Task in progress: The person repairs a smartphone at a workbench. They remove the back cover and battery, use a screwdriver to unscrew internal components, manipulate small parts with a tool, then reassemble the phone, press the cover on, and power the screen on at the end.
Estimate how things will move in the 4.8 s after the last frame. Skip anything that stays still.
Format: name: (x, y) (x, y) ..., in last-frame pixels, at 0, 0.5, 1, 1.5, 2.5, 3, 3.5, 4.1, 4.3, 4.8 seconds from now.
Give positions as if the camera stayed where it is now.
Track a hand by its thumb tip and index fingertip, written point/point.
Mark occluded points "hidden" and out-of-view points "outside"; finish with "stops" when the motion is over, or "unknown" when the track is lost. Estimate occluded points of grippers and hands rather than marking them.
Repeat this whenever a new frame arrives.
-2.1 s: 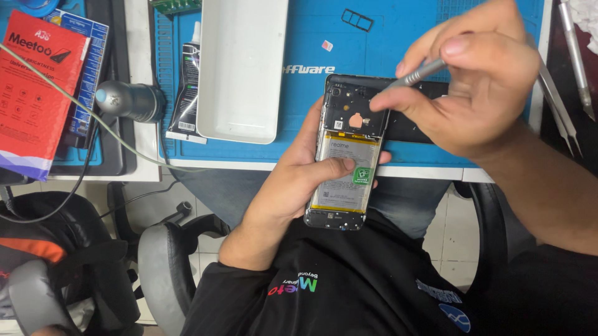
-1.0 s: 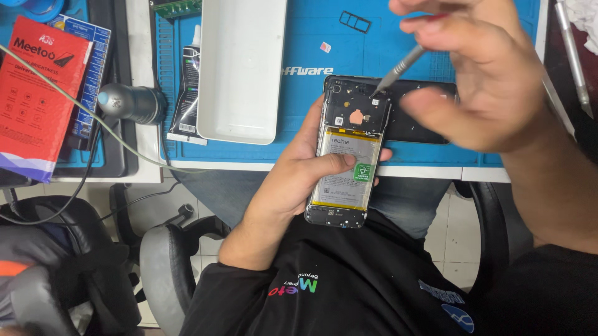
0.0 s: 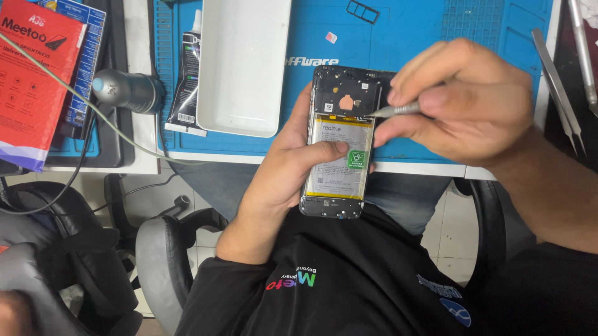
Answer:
opened smartphone: (341, 142) (344, 142) (342, 140) (353, 145) (363, 154) (353, 147) (329, 144) (339, 145) (344, 146) (353, 145)
silver screwdriver with red cap: (411, 108) (415, 95) (417, 76) (433, 70) (403, 81) hidden hidden (533, 58) (450, 80) (475, 42)
black plastic motherboard cover: (347, 92) (351, 92) (348, 90) (359, 95) (375, 106) (361, 97) (337, 94) (345, 95) (351, 97) (359, 97)
left hand: (345, 151)/(335, 72) (346, 150)/(340, 71) (348, 150)/(339, 71) (355, 156)/(350, 72) (367, 160)/(368, 82) (353, 159)/(352, 77) (335, 155)/(327, 72) (343, 156)/(331, 69) (345, 160)/(335, 73) (350, 155)/(344, 75)
right hand: (384, 143)/(406, 92) (408, 109)/(431, 83) (401, 95)/(445, 42) (409, 83)/(482, 12) (408, 97)/(413, 48) unknown

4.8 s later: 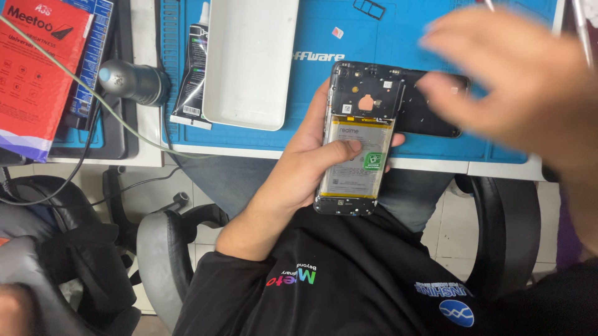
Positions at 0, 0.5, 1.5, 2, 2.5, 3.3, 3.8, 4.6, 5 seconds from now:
opened smartphone: (359, 139) (360, 139) (360, 131) (356, 136) (358, 135) (355, 130) (359, 126) (351, 92) (341, 82)
black plastic motherboard cover: (366, 91) (361, 90) (358, 81) (359, 89) (367, 87) (361, 79) (361, 62) (413, 123) (448, 26)
left hand: (356, 149)/(352, 69) (359, 144)/(347, 70) (357, 114)/(351, 66) (355, 116)/(360, 88) (354, 116)/(359, 92) (349, 107)/(346, 75) (355, 91)/(346, 54) (346, 76)/(343, 12) (335, 61)/(330, 7)
right hand: (441, 79)/(447, 43) (377, 125)/(381, 60) (376, 109)/(376, 59) (372, 112)/(384, 66) (387, 120)/(403, 59) (378, 102)/(394, 63) (387, 81)/(390, 44) (432, 106)/(432, 106) (478, 18)/(478, 38)

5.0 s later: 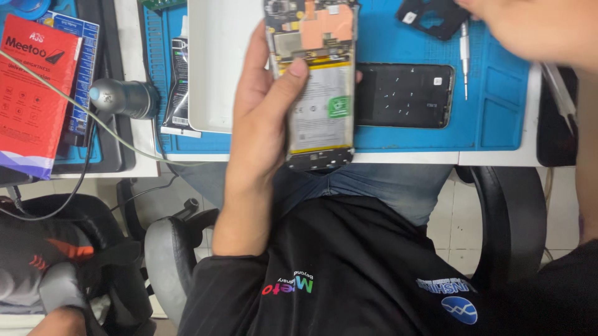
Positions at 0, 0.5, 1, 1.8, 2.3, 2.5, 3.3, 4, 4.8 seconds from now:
opened smartphone: (317, 82) (366, 70) (365, 69) (366, 98) (366, 97) (365, 98) (365, 102) (329, 51) (355, 119)
black plastic motherboard cover: (433, 15) hidden hidden outside stops
left hand: (307, 63)/(300, 10) (349, 73)/(335, 6) (361, 81)/(348, 10) (355, 115)/(342, 31) (348, 88)/(349, 45) (347, 88)/(349, 49) (350, 102)/(350, 66) (320, 81)/(305, 25) (343, 126)/(293, 48)
right hand: (462, 4)/(465, 24) (415, 51)/(426, 35) (407, 53)/(404, 40) (408, 88)/(407, 4) (397, 97)/(398, 18) (394, 99)/(396, 16) (386, 104)/(391, 25) (343, 139)/(364, 36) (391, 146)/(354, 106)

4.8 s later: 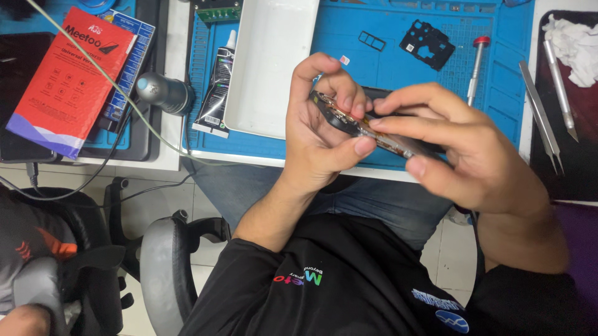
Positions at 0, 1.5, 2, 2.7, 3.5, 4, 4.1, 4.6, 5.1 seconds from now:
opened smartphone: (381, 138) (384, 136) (387, 135) (386, 133) (386, 133) (386, 132) (387, 131) (389, 97) (364, 82)
left hand: (370, 144)/(333, 72) (381, 138)/(348, 79) (380, 137)/(347, 78) (380, 134)/(347, 80) (379, 132)/(348, 82) (380, 129)/(347, 81) (376, 125)/(345, 82) (344, 97)/(326, 60) (368, 128)/(334, 51)
right hand: (410, 166)/(381, 127) (411, 151)/(390, 132) (411, 149)/(388, 130) (411, 146)/(389, 130) (412, 145)/(389, 129) (412, 142)/(389, 126) (410, 139)/(386, 123) (425, 130)/(409, 92) (395, 119)/(385, 88)

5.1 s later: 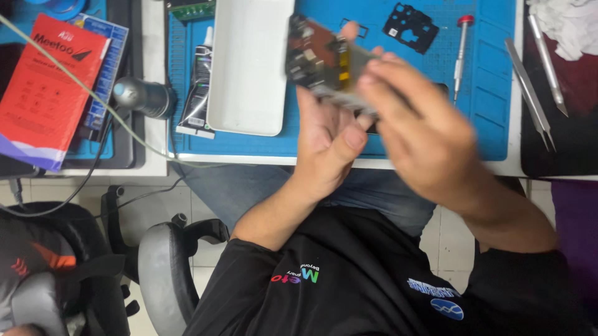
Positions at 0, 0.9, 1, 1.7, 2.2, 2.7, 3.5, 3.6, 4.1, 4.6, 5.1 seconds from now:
opened smartphone: (348, 73) (360, 134) (365, 133) (362, 143) (366, 148) (361, 139) (346, 124) (345, 124) (349, 127) (353, 128) (361, 135)
silver screwdriver with red cap: (461, 58) (461, 58) (461, 58) (461, 58) (461, 58) (458, 52) (455, 46) (453, 45) (460, 41) (465, 39) (444, 35)
black plastic motherboard cover: (411, 28) outside (434, 15) (374, 94) (382, 108) (368, 96) (343, 76) (342, 76) (349, 80) (353, 81) (368, 88)
left hand: (355, 121)/(314, 43) (351, 102)/(384, 92) (359, 104)/(385, 86) (340, 100)/(374, 90) (354, 109)/(381, 99) (359, 109)/(367, 91) (332, 86)/(348, 61) (331, 87)/(347, 64) (337, 92)/(353, 66) (344, 94)/(353, 62) (348, 103)/(359, 61)
right hand: (382, 109)/(369, 78) (432, 26)/outside (436, 68)/(442, 20) (390, 134)/(374, 109) (408, 90)/(389, 83) (421, 58)/(406, 47) (442, 66)/(456, 39) (442, 66)/(455, 36) (447, 60)/(457, 31) (450, 55)/(454, 30) (431, 53)/(458, 16)

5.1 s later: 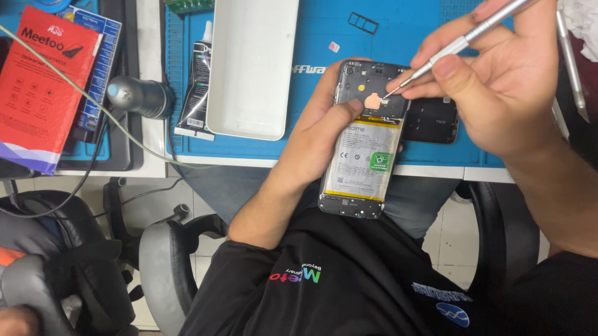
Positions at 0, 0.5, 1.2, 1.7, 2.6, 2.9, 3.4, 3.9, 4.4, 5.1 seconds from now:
opened smartphone: (366, 140) (369, 144) (366, 147) (367, 148) (364, 150) (367, 152) (363, 150) (354, 140) (352, 134) (361, 142)
silver screwdriver with red cap: (462, 42) (456, 39) (476, 70) (478, 71) (431, 83) (421, 93) (412, 77) (495, 43) (474, 48) (438, 53)
black plastic motherboard cover: (375, 90) (380, 96) (382, 105) (382, 108) (380, 107) (383, 107) (376, 105) (361, 91) (358, 85) (372, 93)
left hand: (354, 106)/(366, 61) (363, 111)/(375, 72) (367, 101)/(375, 92) (371, 104)/(377, 95) (375, 113)/(376, 86) (375, 113)/(378, 83) (370, 108)/(369, 80) (352, 108)/(353, 68) (349, 106)/(346, 50) (350, 117)/(355, 45)
right hand: (446, 56)/(477, 17) (440, 51)/(472, 19) (430, 81)/(477, 51) (431, 82)/(479, 50) (402, 109)/(443, 63) (427, 98)/(434, 85) (426, 59)/(426, 50) (477, 57)/(488, 34) (458, 62)/(508, 8) (431, 61)/outside

